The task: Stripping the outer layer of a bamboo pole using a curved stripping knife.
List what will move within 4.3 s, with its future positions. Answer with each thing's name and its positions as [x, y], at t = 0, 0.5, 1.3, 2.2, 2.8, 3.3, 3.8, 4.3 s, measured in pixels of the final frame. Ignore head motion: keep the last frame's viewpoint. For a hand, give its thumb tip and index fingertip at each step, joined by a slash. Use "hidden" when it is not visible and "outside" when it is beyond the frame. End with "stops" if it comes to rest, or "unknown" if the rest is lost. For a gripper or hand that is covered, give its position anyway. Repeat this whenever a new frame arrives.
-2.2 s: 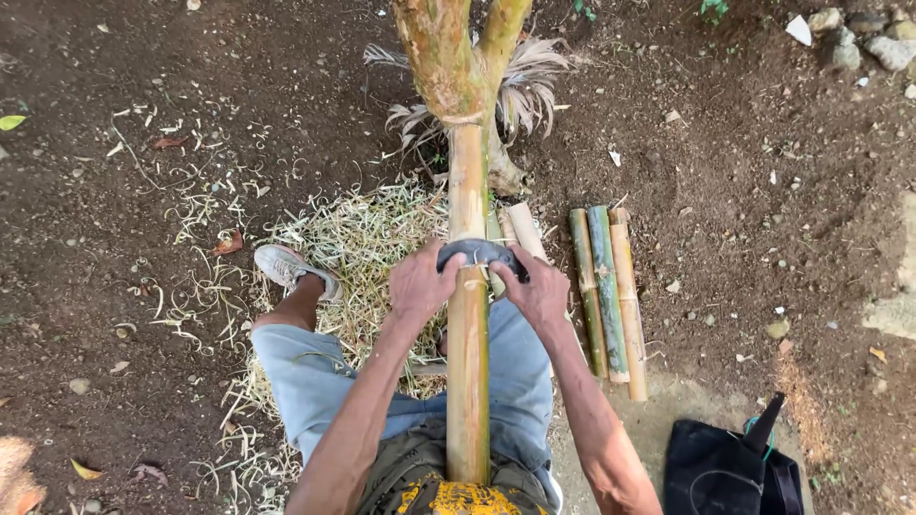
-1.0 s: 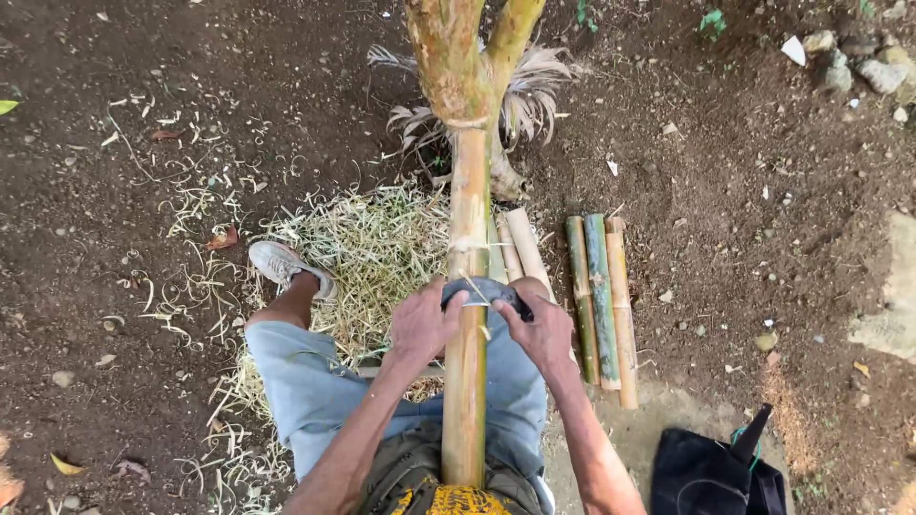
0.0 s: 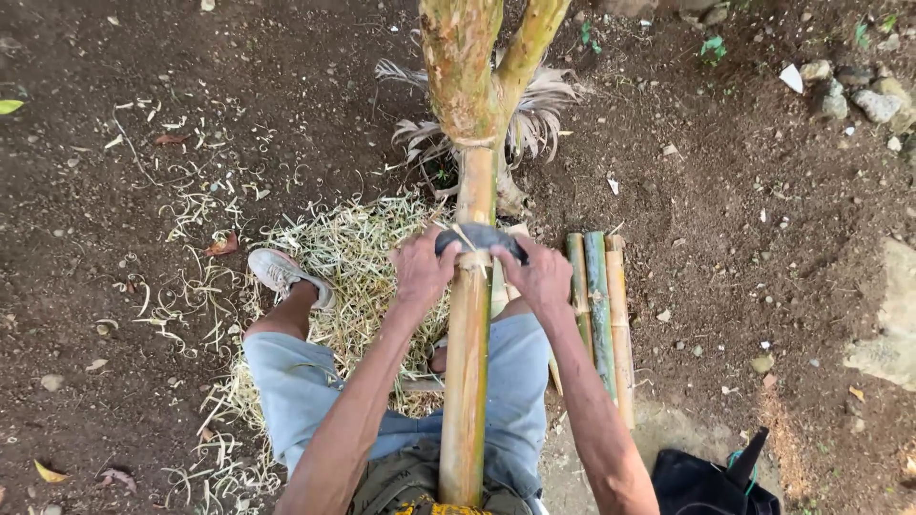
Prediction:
curved stripping knife: [487, 236] [483, 219] [484, 227] [485, 264] [487, 281] [485, 194] [485, 239] [481, 194]
left hand: [459, 243]/[446, 237] [453, 225]/[444, 224] [451, 234]/[447, 229] [456, 272]/[441, 260] [451, 287]/[438, 277] [443, 203]/[439, 205] [442, 244]/[441, 239] [439, 204]/[437, 203]
right hand: [492, 251]/[514, 243] [490, 233]/[515, 218] [490, 239]/[512, 229] [493, 278]/[517, 260] [507, 304]/[522, 277] [510, 214]/[529, 206] [508, 263]/[528, 259] [504, 212]/[524, 204]

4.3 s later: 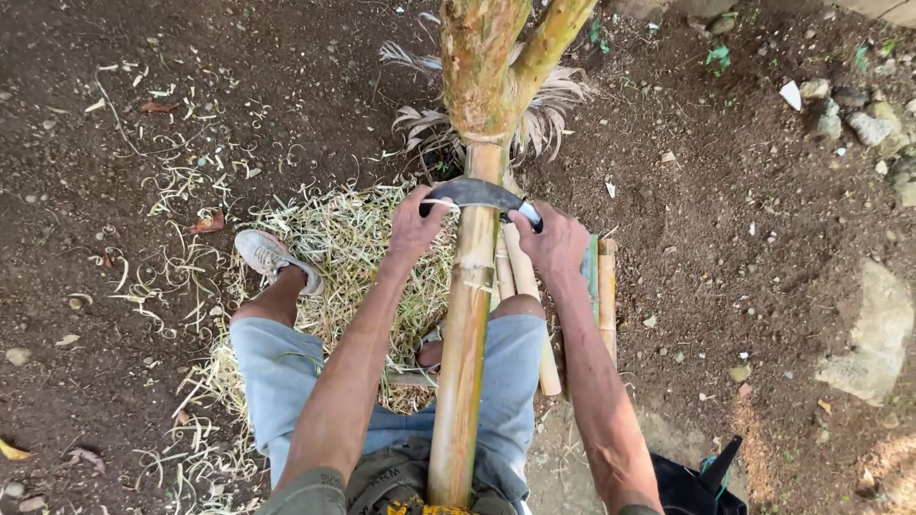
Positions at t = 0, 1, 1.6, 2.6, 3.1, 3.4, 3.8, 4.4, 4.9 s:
curved stripping knife: [490, 193] [486, 205] [481, 259] [485, 252] [484, 247] [488, 260] [490, 284] [489, 303] [491, 272]
long thick bamboo pole: [467, 322] [467, 322] [467, 322] [467, 322] [467, 322] [467, 322] [467, 322] [467, 322] [476, 304]
left hand: [447, 200]/[444, 199] [442, 212]/[438, 214] [434, 265]/[432, 260] [435, 258]/[434, 259] [440, 256]/[436, 257] [443, 268]/[436, 266] [445, 286]/[430, 273] [443, 309]/[424, 288] [484, 368]/[471, 327]
right hand: [512, 213]/[532, 206] [507, 220]/[528, 224] [504, 280]/[524, 281] [510, 273]/[530, 274] [510, 271]/[530, 270] [517, 284]/[535, 291] [514, 304]/[527, 293] [509, 326]/[524, 328] [518, 321]/[517, 329]

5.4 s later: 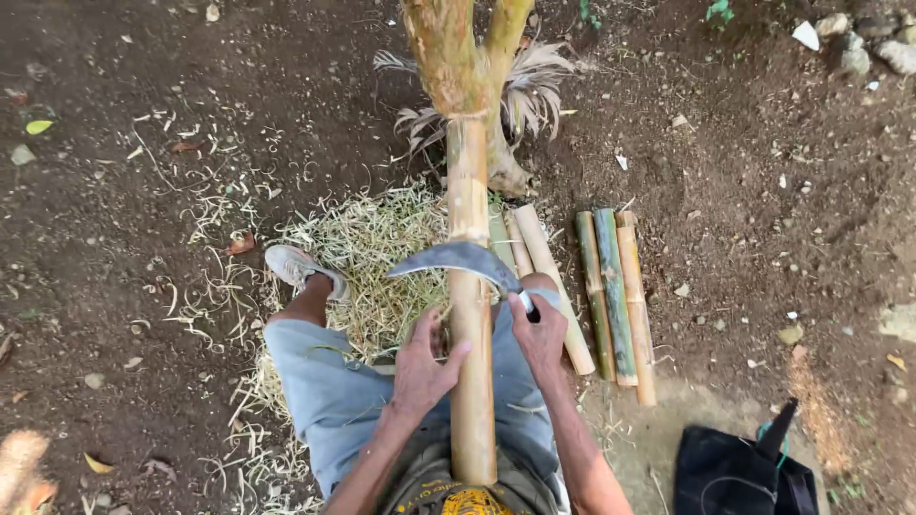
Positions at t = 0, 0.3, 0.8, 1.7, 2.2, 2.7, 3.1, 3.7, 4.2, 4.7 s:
curved stripping knife: [479, 260] [482, 212] [477, 174] [473, 185] [478, 191] [479, 218] [479, 232] [471, 172] [476, 204] [475, 239]
left hand: [469, 346]/[438, 306] [445, 238]/[433, 209] [436, 184]/[425, 167] [429, 195]/[417, 176] [429, 204]/[423, 188] [434, 231]/[423, 211] [430, 234]/[429, 220] [429, 183]/[420, 167] [431, 220]/[428, 205] [429, 251]/[422, 238]
right hand: [512, 295]/[523, 298] [507, 240]/[523, 249] [499, 196]/[513, 191] [496, 206]/[516, 205] [502, 208]/[521, 211] [502, 240]/[523, 246] [504, 251]/[523, 257] [496, 190]/[517, 190] [502, 223]/[522, 229] [500, 257]/[521, 261]

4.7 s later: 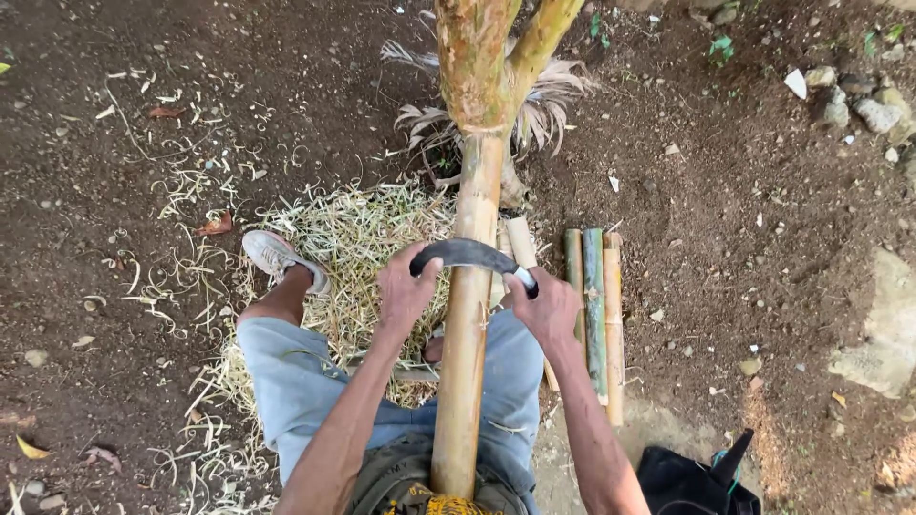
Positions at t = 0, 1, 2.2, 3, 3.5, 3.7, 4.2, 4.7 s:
curved stripping knife: [482, 255] [480, 222] [457, 252] [444, 265] [436, 296] [448, 254] [441, 272] [450, 252]
left hand: [433, 262]/[427, 247] [447, 297]/[432, 266] [456, 407]/[442, 357] [458, 416]/[436, 374] stops
right hand: [506, 276]/[527, 282] [511, 265]/[518, 271] [512, 289]/[516, 277] [514, 264]/[512, 264] [497, 269]/[503, 276] [510, 258]/[510, 261] [497, 257]/[502, 266] [503, 263]/[507, 266]

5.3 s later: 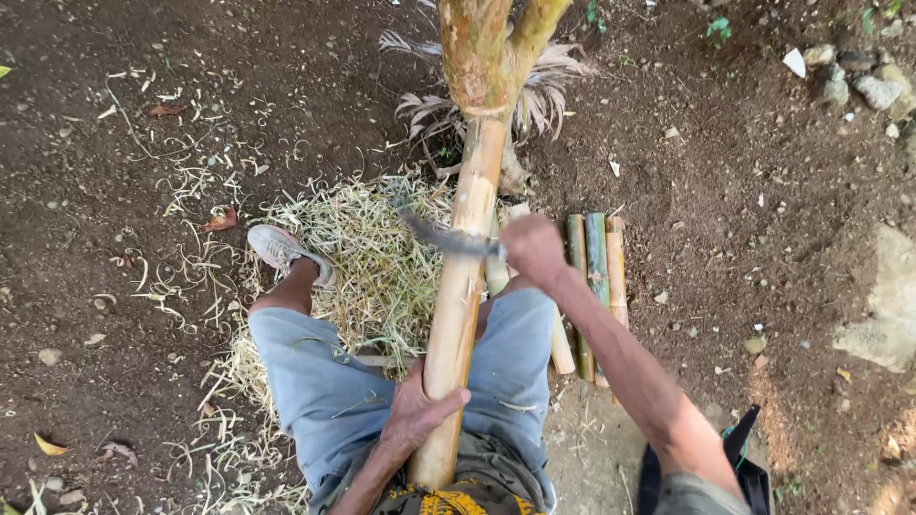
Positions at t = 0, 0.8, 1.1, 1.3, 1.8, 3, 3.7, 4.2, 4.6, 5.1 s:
curved stripping knife: [455, 243] [437, 286] [437, 284] [441, 261] [452, 250] [456, 238] [439, 271] [458, 215] [472, 194] [474, 206]
right hand: [499, 253]/[504, 255] [506, 243]/[507, 251] [507, 243]/[509, 247] [503, 244]/[505, 249] [507, 241]/[510, 241] [518, 248]/[517, 241] [505, 243]/[507, 244] [513, 229]/[515, 228] [519, 216]/[525, 218] [528, 224]/[530, 223]

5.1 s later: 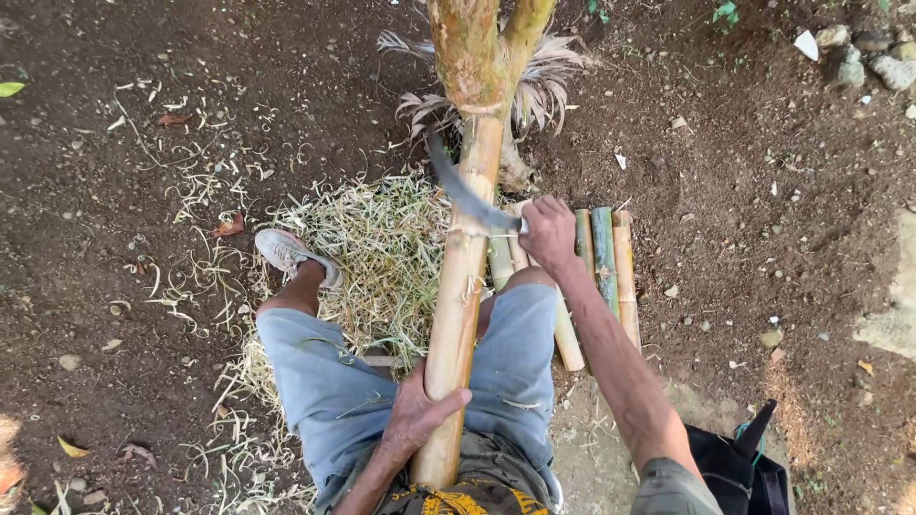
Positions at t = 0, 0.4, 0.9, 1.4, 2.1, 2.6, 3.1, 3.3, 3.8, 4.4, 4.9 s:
curved stripping knife: [471, 205] [497, 196] [488, 217] [488, 189] [483, 189] [479, 225] [476, 233] [478, 235] [478, 229] [478, 223] [477, 241]
long thick bamboo pole: [458, 302] [467, 293] [474, 290] stops
left hand: [467, 395]/[452, 360] [484, 387]/[446, 355] [456, 319]/[421, 283] [448, 189]/[440, 193] [448, 191]/[439, 193] [444, 221]/[436, 227] [440, 233]/[431, 232] [441, 224]/[432, 223] [440, 222]/[427, 225] [440, 215]/[430, 219] [439, 232]/[421, 224]
right hand: [526, 221]/[528, 221] [504, 241]/[522, 246] [516, 261]/[520, 260] [516, 213]/[524, 195] [518, 224]/[524, 216] [514, 254]/[520, 239] [510, 253]/[518, 257] [511, 247]/[520, 231] [507, 252]/[520, 253] [508, 252]/[520, 250] [505, 261]/[517, 265]

